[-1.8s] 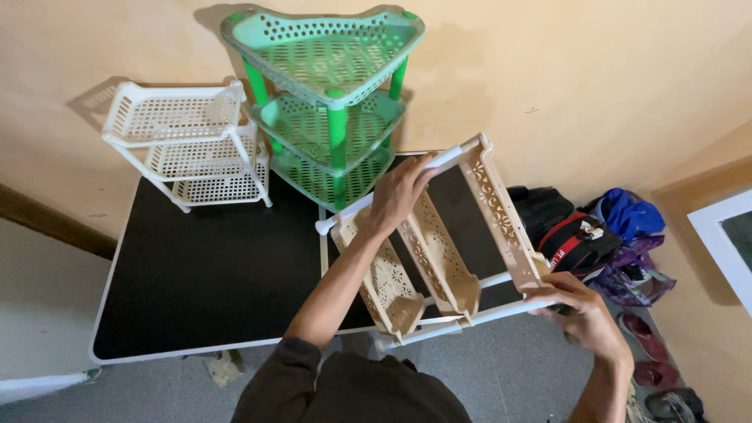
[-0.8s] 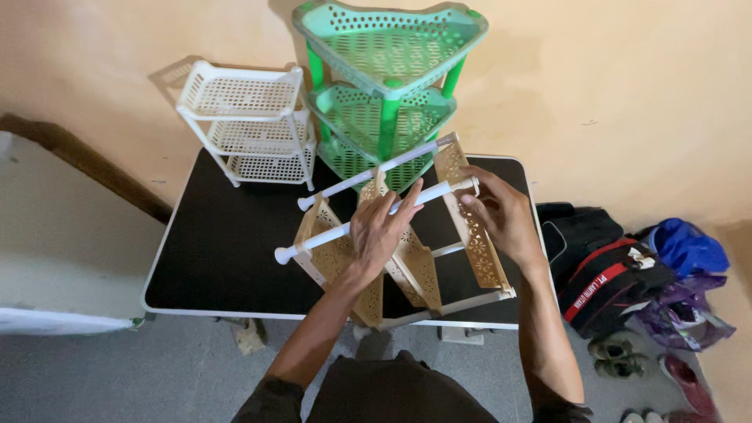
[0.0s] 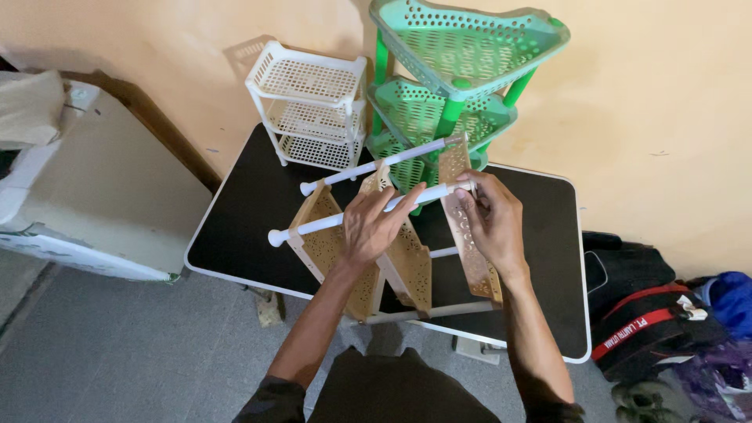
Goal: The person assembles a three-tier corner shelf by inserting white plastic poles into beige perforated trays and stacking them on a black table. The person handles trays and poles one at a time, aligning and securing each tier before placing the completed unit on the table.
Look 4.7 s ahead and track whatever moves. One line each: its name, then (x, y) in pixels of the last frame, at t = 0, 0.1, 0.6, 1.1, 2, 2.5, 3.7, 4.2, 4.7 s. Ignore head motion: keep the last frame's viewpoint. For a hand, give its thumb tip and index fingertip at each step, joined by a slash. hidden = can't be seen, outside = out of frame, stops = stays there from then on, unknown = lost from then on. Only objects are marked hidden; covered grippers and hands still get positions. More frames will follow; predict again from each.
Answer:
beige three-tier plastic shelf with white poles: (399, 237) (402, 237) (408, 236) (413, 247) (418, 242) (417, 244) (427, 254) (420, 252) (416, 256)
left hand: (404, 204)/(423, 183) (401, 205)/(430, 186) (408, 206)/(447, 190) (419, 214)/(458, 204) (444, 273)/(461, 267) (441, 280)/(460, 274) (472, 222)/(479, 200) (471, 224)/(481, 199) (469, 229)/(479, 200)
right hand: (459, 190)/(462, 175) (462, 190)/(465, 175) (466, 200)/(477, 169) (474, 213)/(484, 180) (509, 190)/(504, 187) (497, 200)/(500, 198) (489, 216)/(492, 201) (492, 221)/(492, 202) (514, 219)/(508, 208)

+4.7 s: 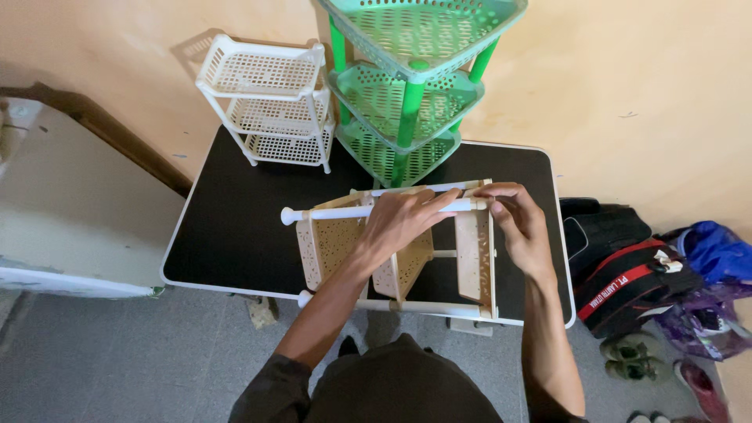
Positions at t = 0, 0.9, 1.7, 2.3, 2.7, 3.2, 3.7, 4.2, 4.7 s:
beige three-tier plastic shelf with white poles: (397, 249) (393, 255) (409, 240) (432, 224) (443, 242) (443, 249) (435, 256) (445, 226) (449, 225)
left hand: (449, 217)/(456, 187) (449, 227)/(455, 192) (395, 203)/(397, 185) (344, 179)/(349, 175) (353, 197)/(364, 188) (369, 213)/(377, 215) (366, 218)/(376, 223) (367, 216)/(375, 213) (365, 218)/(374, 210)
right hand: (492, 204)/(485, 193) (486, 205)/(479, 193) (489, 201)/(489, 171) (519, 217)/(517, 182) (545, 211)/(537, 173) (551, 202)/(526, 204) (500, 251)/(490, 245) (515, 239)/(503, 237) (516, 236)/(506, 233)

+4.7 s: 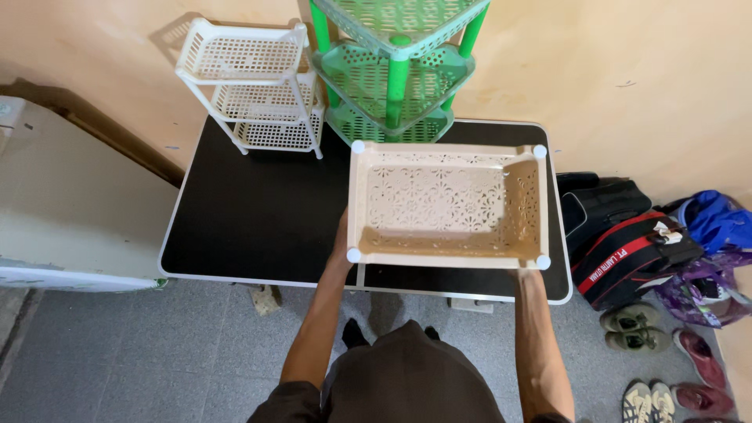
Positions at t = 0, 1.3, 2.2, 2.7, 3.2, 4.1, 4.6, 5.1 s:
beige three-tier plastic shelf with white poles: (447, 209) (632, 266) (589, 165) (578, 121) (560, 104) (547, 102) stops
left hand: (361, 206)/(370, 197) (535, 220)/(542, 217) (502, 163)/(506, 154) (498, 115)/(502, 113) (490, 109)/(491, 109) (490, 102)/(492, 106) stops
right hand: (515, 217)/(505, 214) (702, 323)/(690, 307) (656, 187)/(640, 182) (642, 134)/(623, 130) (627, 102)/(608, 99) (604, 102)/(588, 101) (602, 100)/(585, 100) (604, 98)/(593, 96)

